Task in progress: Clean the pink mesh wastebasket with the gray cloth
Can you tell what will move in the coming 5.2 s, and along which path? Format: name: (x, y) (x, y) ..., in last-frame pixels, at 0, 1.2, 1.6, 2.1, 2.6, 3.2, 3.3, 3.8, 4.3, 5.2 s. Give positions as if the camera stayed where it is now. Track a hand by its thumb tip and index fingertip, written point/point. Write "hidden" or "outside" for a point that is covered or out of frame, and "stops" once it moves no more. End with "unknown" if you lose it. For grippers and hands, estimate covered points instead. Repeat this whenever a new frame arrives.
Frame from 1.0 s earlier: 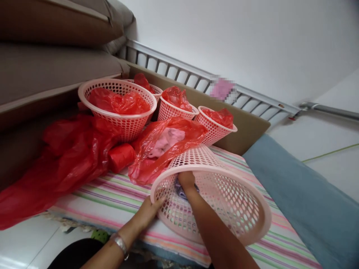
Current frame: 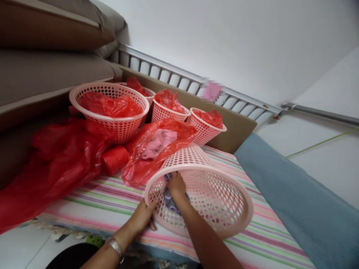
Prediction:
pink mesh wastebasket: (196, 191) (196, 194) (191, 189) (190, 192) (198, 190) (192, 191) (193, 191) (192, 189) (188, 190) (189, 187)
gray cloth with purple trim: (171, 196) (168, 200) (175, 187) (163, 231) (177, 188) (161, 230) (163, 227) (174, 187) (162, 225) (164, 199)
left hand: (161, 197)/(162, 196) (158, 196)/(159, 190) (156, 191)/(158, 189) (154, 193)/(156, 189) (159, 199)/(158, 192) (155, 195)/(157, 186) (156, 195)/(157, 187) (153, 191)/(155, 192) (151, 189)/(154, 189) (154, 192)/(154, 183)
right hand: (172, 179)/(172, 172) (171, 183)/(171, 176) (173, 169)/(172, 164) (165, 218)/(163, 203) (172, 169)/(171, 164) (163, 216)/(161, 200) (165, 209)/(163, 195) (170, 165)/(170, 160) (164, 211)/(160, 199) (166, 182)/(164, 174)

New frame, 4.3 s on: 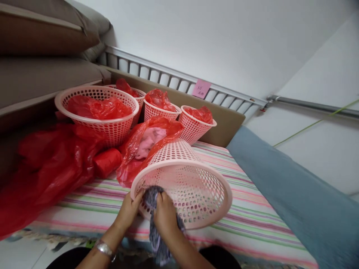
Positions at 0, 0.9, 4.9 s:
pink mesh wastebasket: (181, 185) (182, 182) outside
gray cloth with purple trim: (158, 221) (159, 197) hidden
left hand: (145, 188)/(149, 188) (148, 190)/(149, 182) (208, 259)/(204, 231)
right hand: (160, 207)/(156, 197) (161, 180)/(159, 172) unknown

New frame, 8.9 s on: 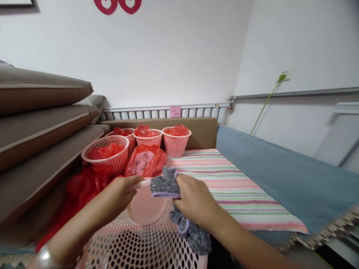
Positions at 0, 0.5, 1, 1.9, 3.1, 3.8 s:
pink mesh wastebasket: (147, 228) (136, 227) (137, 233) (139, 248) (154, 218) (166, 226)
gray cloth with purple trim: (178, 203) (182, 218) (157, 208) (159, 207) (190, 260) hidden
left hand: (139, 190)/(147, 189) (122, 195)/(130, 191) unknown
right hand: (178, 195)/(174, 186) (183, 207)/(185, 200) (166, 203)/(156, 193) (165, 199)/(159, 190) outside/(186, 249) unknown

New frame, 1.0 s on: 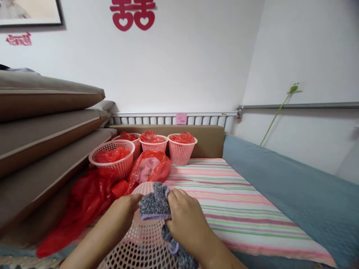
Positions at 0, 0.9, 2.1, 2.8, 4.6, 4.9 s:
pink mesh wastebasket: (142, 244) (144, 261) (157, 229) (172, 240) hidden hidden
gray cloth with purple trim: (164, 218) (165, 218) outside hidden (166, 236) (165, 237)
right hand: (173, 214)/(163, 202) (172, 209)/(166, 199) outside/(191, 268) unknown

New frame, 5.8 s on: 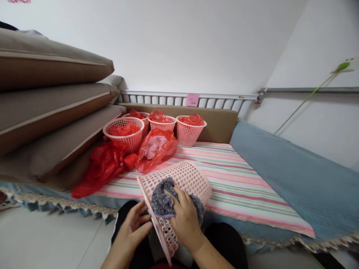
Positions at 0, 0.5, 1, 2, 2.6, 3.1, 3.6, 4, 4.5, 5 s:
pink mesh wastebasket: (173, 203) (175, 200) (174, 207) (179, 204) (182, 205) (180, 208) (181, 207) (181, 207) (181, 208) (186, 203)
gray cloth with purple trim: (171, 200) (162, 207) (203, 186) (209, 188) (217, 194) (196, 202) (185, 205) (214, 198) (215, 200) (164, 203)
left hand: (152, 217)/(148, 201) (172, 223)/(172, 206) (174, 227)/(168, 201) (176, 216)/(169, 193) (179, 238)/(177, 213) (171, 228)/(168, 204) unknown
right hand: (176, 210)/(165, 190) (166, 213)/(152, 194) (202, 178)/(199, 172) (207, 176)/(207, 172) (212, 181)/(209, 176) (193, 188)/(189, 183) (189, 193)/(180, 184) (217, 186)/(214, 179) (217, 188)/(215, 182) (165, 200)/(157, 192)

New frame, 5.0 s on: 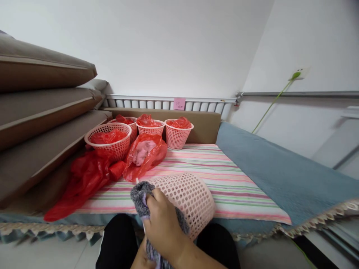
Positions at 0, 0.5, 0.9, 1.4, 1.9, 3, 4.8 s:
pink mesh wastebasket: (176, 211) (173, 213) (175, 212) (173, 215) (179, 216) (155, 215) (172, 208)
gray cloth with purple trim: (153, 215) (207, 197) (175, 209) (202, 201) (168, 214) (179, 200) (155, 213)
left hand: (165, 250)/(162, 228) (169, 245)/(171, 216) (166, 232)/(159, 204) (168, 241)/(165, 209) (169, 232)/(165, 208) (158, 246)/(155, 216) (163, 243)/(162, 217)
right hand: (153, 211)/(145, 203) (206, 183)/(204, 178) (174, 194)/(169, 187) (199, 190)/(196, 184) (169, 200)/(164, 193) (178, 190)/(173, 184) (156, 209)/(148, 201)

